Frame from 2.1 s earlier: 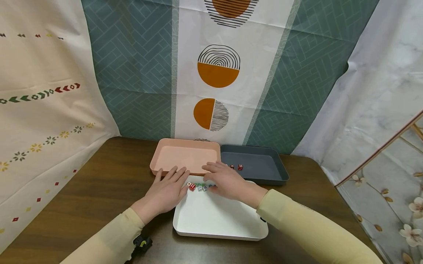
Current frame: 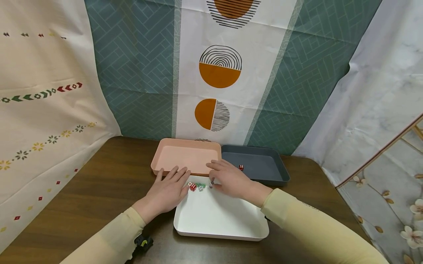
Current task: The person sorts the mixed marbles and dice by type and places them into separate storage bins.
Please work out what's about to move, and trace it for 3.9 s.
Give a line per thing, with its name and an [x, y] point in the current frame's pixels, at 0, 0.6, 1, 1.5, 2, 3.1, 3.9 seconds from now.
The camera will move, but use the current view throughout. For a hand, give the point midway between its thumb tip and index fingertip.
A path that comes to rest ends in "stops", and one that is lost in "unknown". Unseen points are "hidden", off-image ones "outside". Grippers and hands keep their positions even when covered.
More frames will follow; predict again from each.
white die with blue pips: [212, 182] [227, 174] [237, 169] [245, 166] [248, 167] [247, 169] hidden
right hand: [212, 186] [228, 176] [238, 171] [246, 167] [247, 168] [246, 170] [235, 171]

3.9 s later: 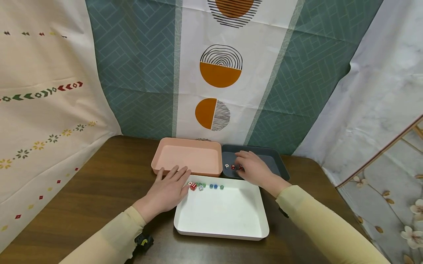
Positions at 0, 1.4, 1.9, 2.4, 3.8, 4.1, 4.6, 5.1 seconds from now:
white die with green pips: [201, 188] [201, 188] [201, 188] [200, 187] [210, 181] [221, 177] [232, 172] [240, 166]
right hand: [235, 170] [208, 184] [202, 187] [201, 190] [207, 185] [221, 179] [232, 173] [241, 168]

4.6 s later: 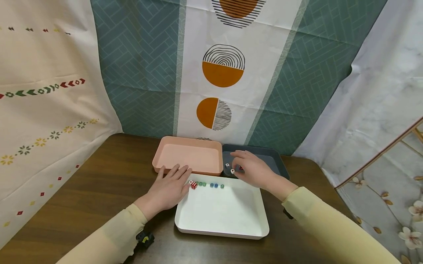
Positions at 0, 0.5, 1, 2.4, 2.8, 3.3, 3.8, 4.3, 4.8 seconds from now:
white die with green pips: [233, 171] [241, 166] [252, 164] [255, 169] stops
right hand: [233, 173] [242, 168] [253, 166] [255, 170] [254, 170] [248, 167] [224, 174] [214, 178] [201, 182]

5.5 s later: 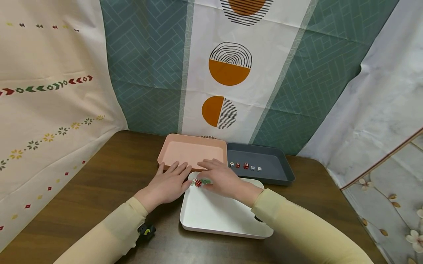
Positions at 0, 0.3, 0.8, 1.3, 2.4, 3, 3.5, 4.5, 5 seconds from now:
red die: [198, 183] [198, 183] [199, 184] [200, 185] [219, 178] [232, 176] [249, 170] [267, 167] [267, 168]
right hand: [198, 183] [197, 184] [197, 185] [198, 186] [218, 181] [232, 179] [248, 173] [265, 169] [265, 170]

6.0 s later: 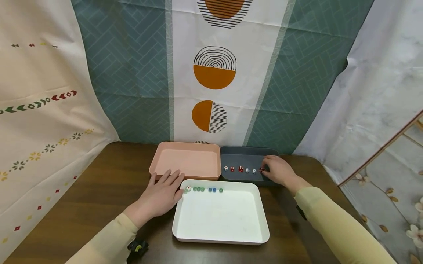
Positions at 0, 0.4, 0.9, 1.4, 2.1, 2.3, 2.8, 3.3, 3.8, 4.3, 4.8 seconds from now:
right hand: [261, 172] [261, 171] [253, 168] [237, 169] [218, 175] [213, 179] [205, 186] [197, 189] [192, 189] [189, 190] [188, 191]

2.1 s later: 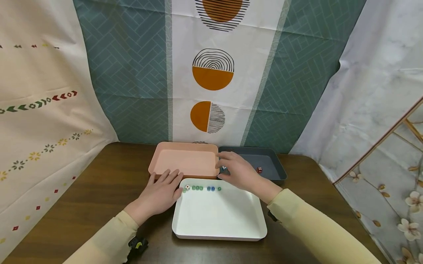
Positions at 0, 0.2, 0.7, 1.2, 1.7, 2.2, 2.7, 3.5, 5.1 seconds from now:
white die with red pip: [188, 187] [188, 187] [188, 187] [188, 187] [188, 187] [188, 187] [188, 187] [189, 187] [206, 179]
right hand: [216, 174] [212, 178] [204, 184] [196, 187] [191, 188] [188, 188] [187, 190] [187, 191] [204, 182]

